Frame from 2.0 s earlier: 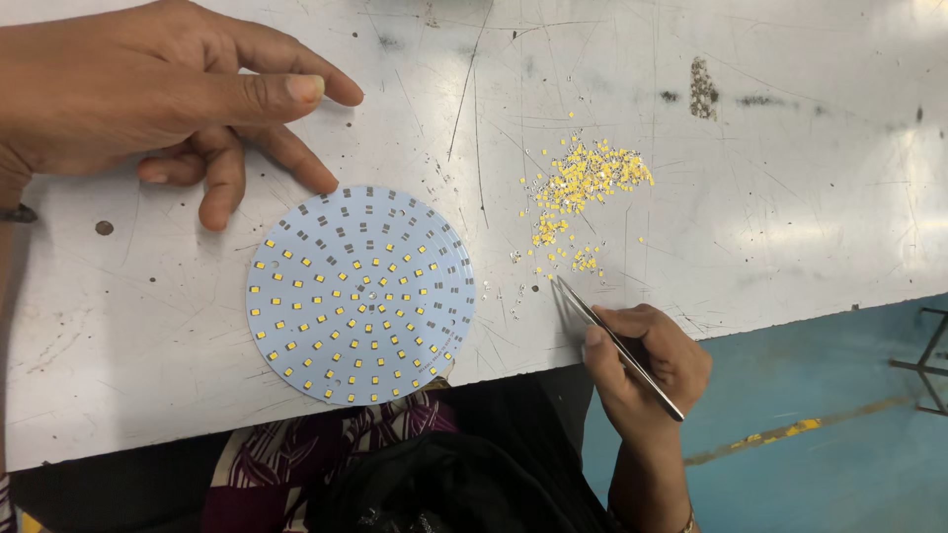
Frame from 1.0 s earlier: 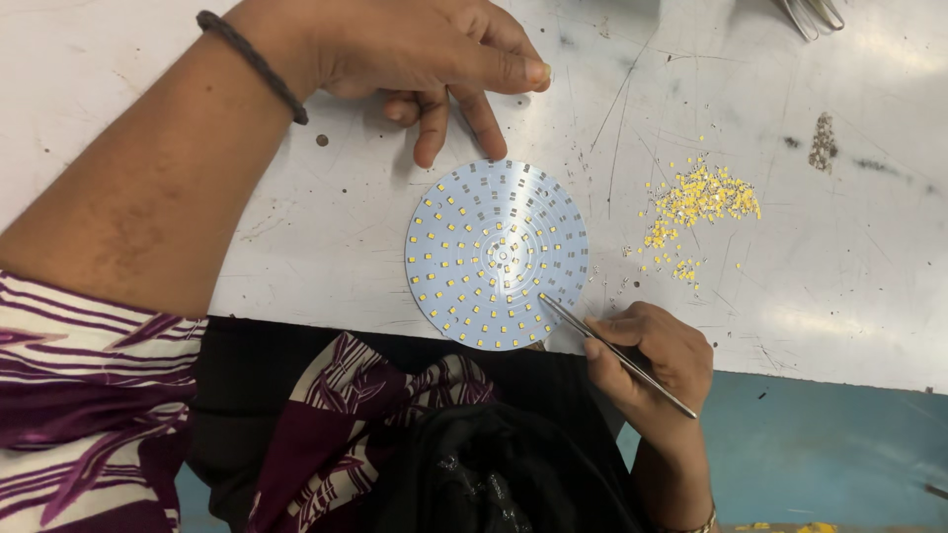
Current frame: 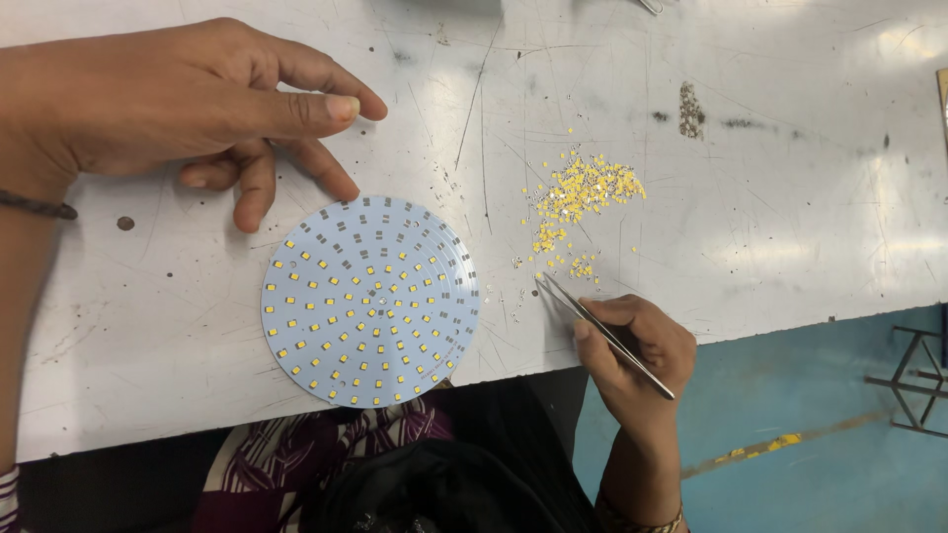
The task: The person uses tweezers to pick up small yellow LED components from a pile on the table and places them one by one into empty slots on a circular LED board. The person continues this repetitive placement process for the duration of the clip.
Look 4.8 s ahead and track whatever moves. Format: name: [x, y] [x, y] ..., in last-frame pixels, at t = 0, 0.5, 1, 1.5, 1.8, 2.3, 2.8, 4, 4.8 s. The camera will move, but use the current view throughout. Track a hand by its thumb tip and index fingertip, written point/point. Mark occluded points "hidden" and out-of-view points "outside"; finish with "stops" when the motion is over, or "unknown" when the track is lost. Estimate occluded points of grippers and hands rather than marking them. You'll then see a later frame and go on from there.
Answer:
metal tweezers: [609, 336] [612, 334] [616, 333] [548, 327] [549, 329] [609, 318] [600, 318] [551, 371] [590, 345]
left hand: [358, 114]/[362, 103] [355, 118]/[363, 103] [348, 123]/[360, 100] [342, 111]/[350, 88] [344, 109]/[358, 93] [376, 116]/[367, 100] [374, 120]/[371, 101] [342, 112]/[349, 94] [354, 113]/[357, 97]
right hand: [579, 318]/[591, 308] [584, 315]/[594, 303] [591, 312]/[598, 299] [513, 330]/[519, 312] [517, 336]/[523, 317] [581, 298]/[588, 290] [572, 301]/[580, 286] [515, 362]/[531, 345] [558, 326]/[564, 320]

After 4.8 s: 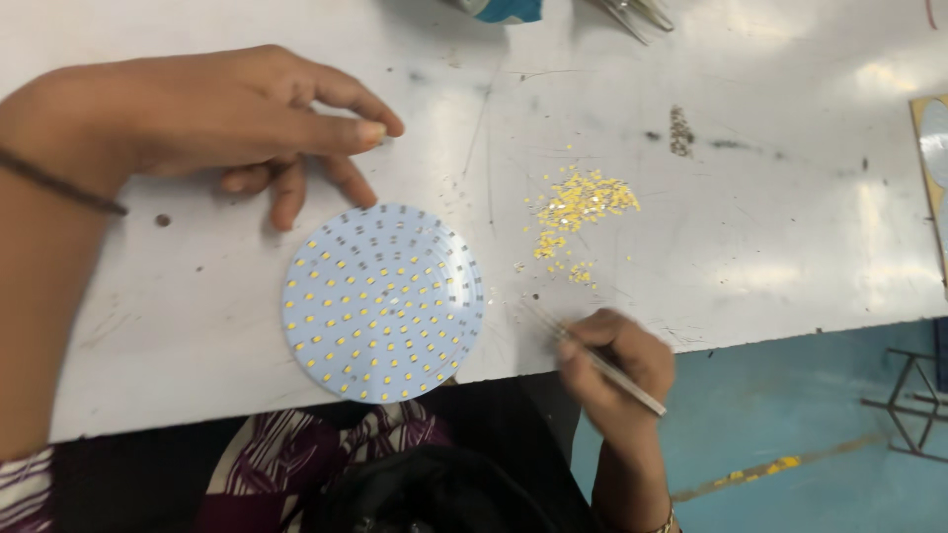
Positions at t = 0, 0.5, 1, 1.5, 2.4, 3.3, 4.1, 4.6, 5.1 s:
metal tweezers: [595, 358] [612, 340] [555, 382] [544, 394] [609, 339] [608, 329] [549, 366] [630, 327] [629, 327]
left hand: [388, 141]/[385, 126] [385, 145]/[383, 132] [365, 144]/[377, 125] [367, 142]/[379, 125] [395, 148]/[392, 136] [391, 149]/[406, 134] [375, 150]/[389, 131] [403, 150]/[405, 134] [401, 152]/[399, 139]
right hand: [565, 340]/[571, 335] [590, 319]/[596, 312] [521, 371]/[535, 359] [510, 378]/[523, 373] [580, 321]/[592, 311] [584, 313]/[592, 302] [514, 366]/[524, 348] [609, 312]/[613, 301] [604, 311]/[610, 300]

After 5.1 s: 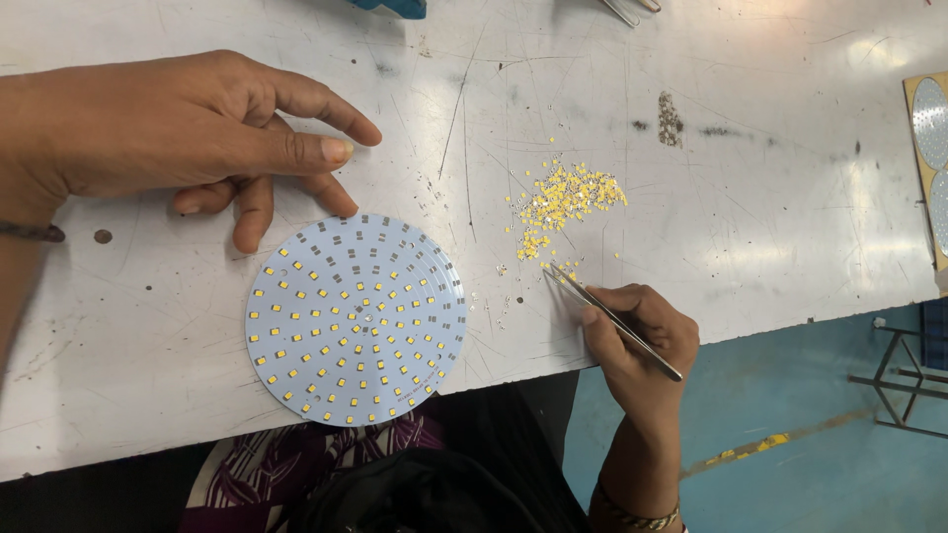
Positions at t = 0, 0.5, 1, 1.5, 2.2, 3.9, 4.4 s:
metal tweezers: [615, 323] [563, 388] [544, 383] [610, 321] [597, 334] [547, 276] [548, 268]
left hand: [362, 151]/[364, 135] [339, 148]/[357, 117] [341, 145]/[349, 109] [357, 140]/[372, 115] [346, 147]/[359, 118] [9, 421]/[141, 302] outside
right hand: [589, 307]/[596, 294] [525, 379]/[538, 367] [505, 372]/[523, 359] [589, 299]/[594, 294] [566, 308]/[571, 302] [514, 269]/[525, 258] [520, 262]/[525, 254]

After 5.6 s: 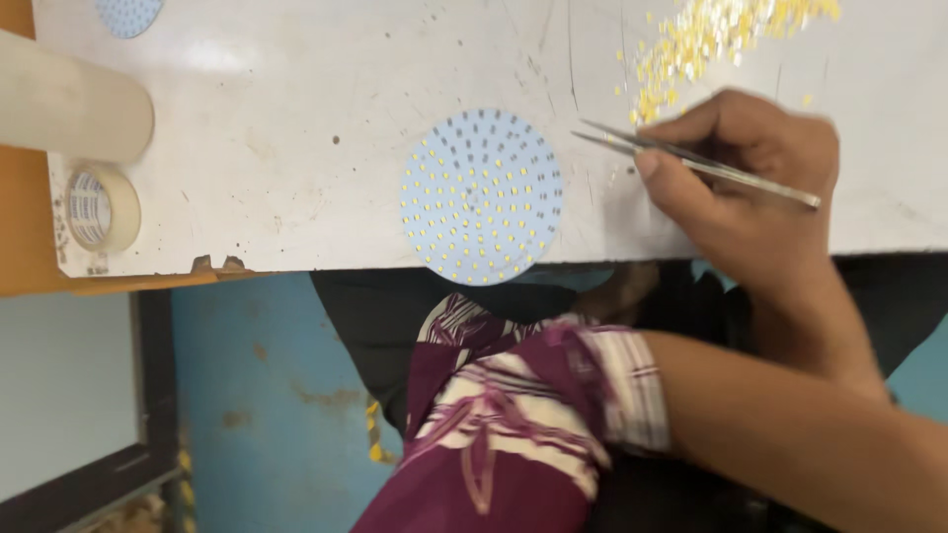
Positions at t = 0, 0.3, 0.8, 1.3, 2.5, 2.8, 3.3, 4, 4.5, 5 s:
metal tweezers: [696, 164] [716, 194] [736, 134] outside [932, 15] [795, 238] outside [859, 29] [689, 204] [767, 269]
round pale blue LED board: [481, 197] [481, 197] [481, 197] [456, 140] [461, 164] [461, 164] [461, 164] [461, 164] [472, 183] [477, 196]
pile of small yellow LED chips: [711, 33] [711, 33] [711, 33] [711, 33] outside outside outside [696, 3] [660, 19] [660, 19]
left hand: [830, 520]/[847, 500] [510, 437]/[535, 421] [283, 245]/[324, 205] [281, 78]/[325, 63] [352, 51]/[403, 54] [351, 5]/[397, 5] outside [396, 31]/[453, 26] [404, 34]/[459, 31] [419, 43]/[466, 39]
right hand: [647, 158]/[659, 147] [676, 176]/[690, 149] [800, 111]/[718, 107] outside outside [826, 223]/[763, 246] outside [882, 22]/[837, 3] [705, 208]/[664, 185] [722, 261]/[734, 236]

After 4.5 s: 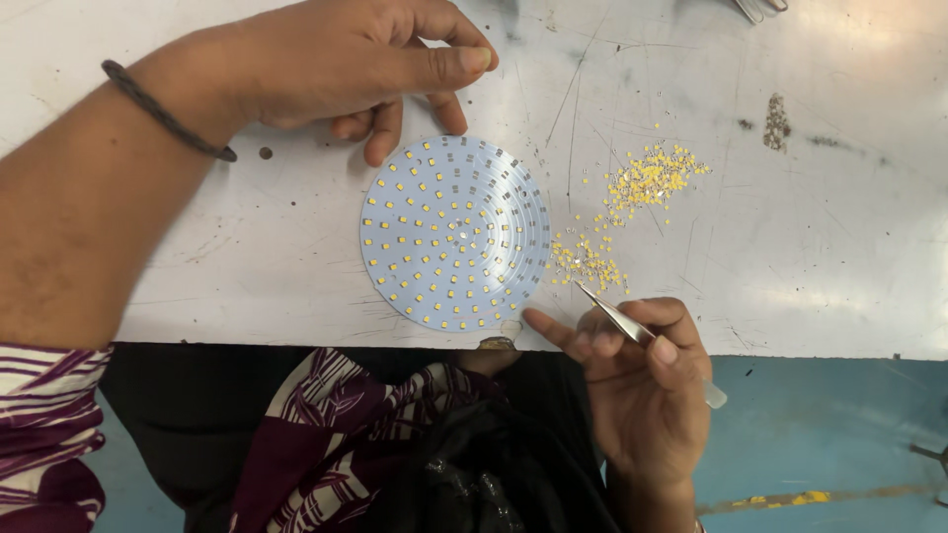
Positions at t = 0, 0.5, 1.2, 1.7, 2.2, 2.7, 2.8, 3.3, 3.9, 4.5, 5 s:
metal tweezers: [650, 341] [640, 378] [602, 344] [595, 342] [578, 375] [565, 367] [589, 370] [614, 346] [579, 380] [621, 361] [608, 357]
round pale blue LED board: [455, 234] [441, 241] [434, 256] stops
left hand: [478, 60]/[479, 62] [482, 75]/[480, 74] [473, 94]/[484, 96] [473, 96]/[483, 99] [471, 101]/[476, 95] [472, 99]/[475, 93] [473, 98]/[481, 93] stops
right hand: [662, 349]/[633, 318] [612, 363]/[620, 345] [580, 324]/[592, 315] [569, 320]/[586, 309] [549, 347]/[567, 342] [537, 348]/[554, 337] [559, 338]/[576, 327] [588, 321]/[599, 313] [547, 359]/[563, 352] [589, 334]/[605, 333] [581, 333]/[599, 328]

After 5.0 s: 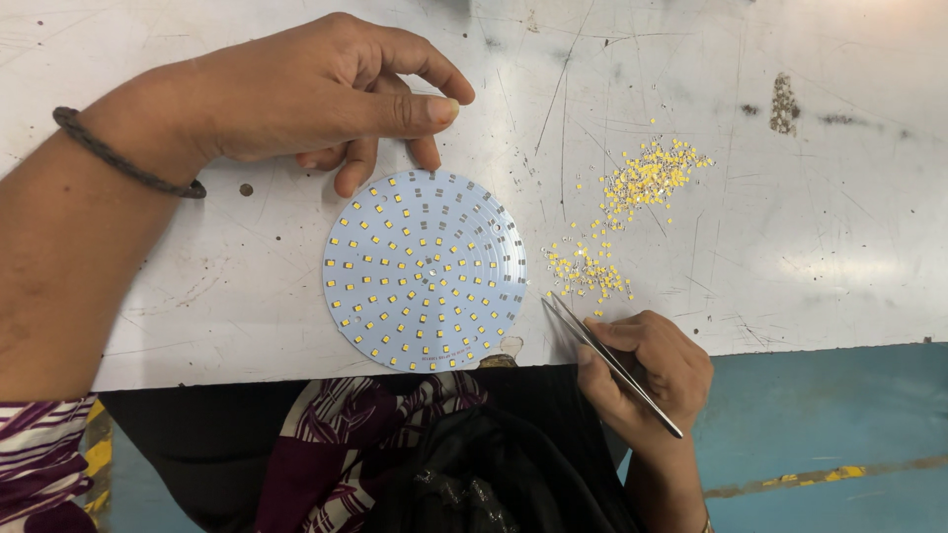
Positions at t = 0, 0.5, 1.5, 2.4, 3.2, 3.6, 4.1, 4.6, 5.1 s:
metal tweezers: [615, 366] [617, 366] [615, 370] [638, 354] [603, 355] [655, 353] [638, 348] [581, 374] [647, 366]
left hand: [448, 115]/[463, 97] [446, 114]/[460, 98] [447, 119]/[464, 101] [451, 125]/[467, 106] [452, 149]/[466, 114] [456, 166]/[472, 126] stops
right hand: [585, 341]/[604, 334] [589, 341]/[606, 333] [581, 352]/[592, 338] [604, 333]/[618, 326] [566, 350]/[572, 336] [620, 329]/[628, 323] [608, 324]/[619, 317] [543, 362]/[556, 348] [608, 344]/[617, 335]

